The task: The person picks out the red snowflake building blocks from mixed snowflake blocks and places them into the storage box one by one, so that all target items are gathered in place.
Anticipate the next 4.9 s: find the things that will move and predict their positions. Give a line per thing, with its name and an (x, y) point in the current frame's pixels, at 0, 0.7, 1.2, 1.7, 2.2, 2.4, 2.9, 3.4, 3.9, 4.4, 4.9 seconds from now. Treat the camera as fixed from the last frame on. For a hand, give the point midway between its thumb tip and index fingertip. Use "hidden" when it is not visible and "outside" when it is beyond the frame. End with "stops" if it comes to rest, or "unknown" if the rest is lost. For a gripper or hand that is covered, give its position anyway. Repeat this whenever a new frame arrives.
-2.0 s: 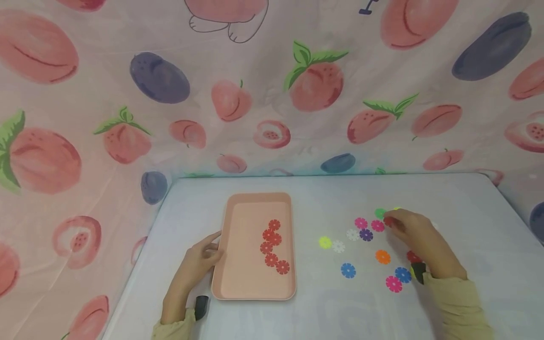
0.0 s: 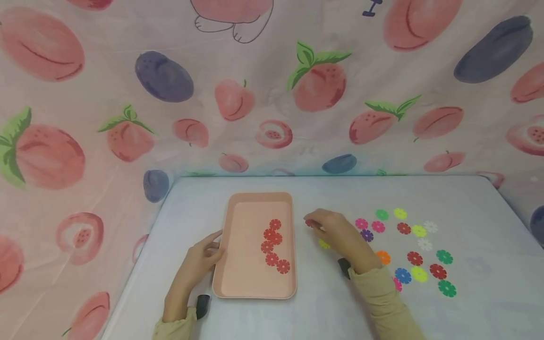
red snowflake block: (310, 223) (287, 230) (281, 236) (277, 241) (275, 244) stops
right hand: (308, 227) (286, 234) (280, 238) (275, 244) (273, 248) (273, 249) (272, 248) (273, 248) (275, 246) (281, 244) (288, 243)

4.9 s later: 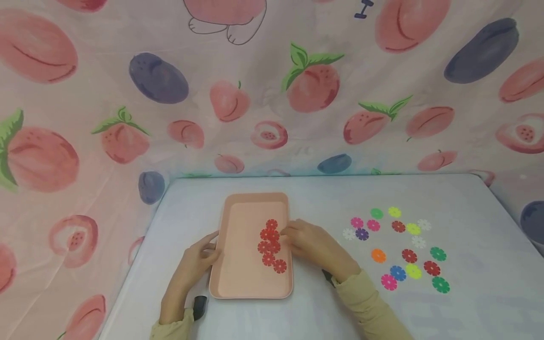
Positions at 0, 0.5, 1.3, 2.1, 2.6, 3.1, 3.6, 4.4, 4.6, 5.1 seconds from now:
right hand: (285, 243) (299, 241) (330, 239) (362, 237) (380, 240) (391, 244) (400, 249) (403, 255) stops

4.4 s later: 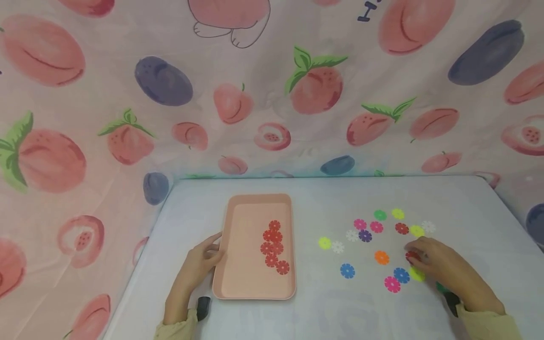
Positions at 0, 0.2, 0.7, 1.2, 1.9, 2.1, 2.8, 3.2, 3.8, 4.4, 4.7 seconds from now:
red snowflake block: (412, 257) (412, 257) (413, 256) (415, 254) (415, 251) (413, 249) (402, 246) (391, 244) (376, 241) (352, 240) (343, 240)
right hand: (406, 257) (405, 257) (406, 259) (408, 256) (411, 256) (408, 254) (396, 252) (388, 249) (371, 246) (350, 243) (341, 243)

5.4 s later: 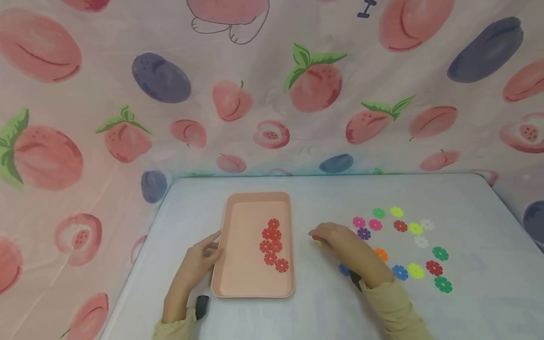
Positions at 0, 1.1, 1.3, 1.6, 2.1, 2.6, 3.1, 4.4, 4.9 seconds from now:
red snowflake block: (316, 238) (287, 245) (283, 248) (278, 254) (269, 261) (263, 267) stops
right hand: (315, 243) (286, 250) (283, 253) (276, 258) (268, 266) (262, 272) (259, 273) (272, 262) (284, 256)

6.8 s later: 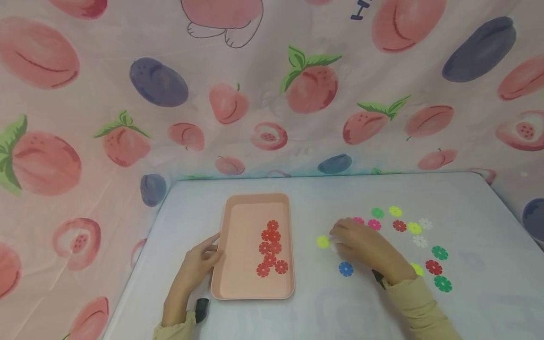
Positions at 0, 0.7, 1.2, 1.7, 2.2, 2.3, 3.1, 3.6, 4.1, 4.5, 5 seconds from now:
right hand: (336, 243) (353, 238) (363, 236) (372, 233) (382, 230) (383, 230) (390, 230) (392, 230) (391, 229) (391, 226) (394, 225)

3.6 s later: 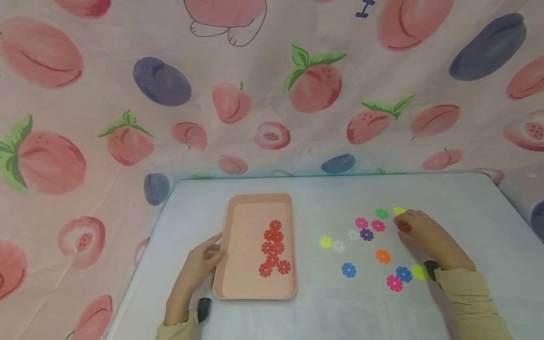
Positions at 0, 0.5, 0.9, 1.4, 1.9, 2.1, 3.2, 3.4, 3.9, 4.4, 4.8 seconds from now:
red snowflake block: (404, 226) (403, 225) (404, 222) (405, 220) (402, 221) (398, 221) (375, 224) (371, 224) (356, 226) (340, 228) (326, 232)
right hand: (396, 231) (396, 230) (395, 227) (399, 225) (397, 226) (395, 226) (372, 226) (367, 227) (354, 229) (338, 232) (324, 235)

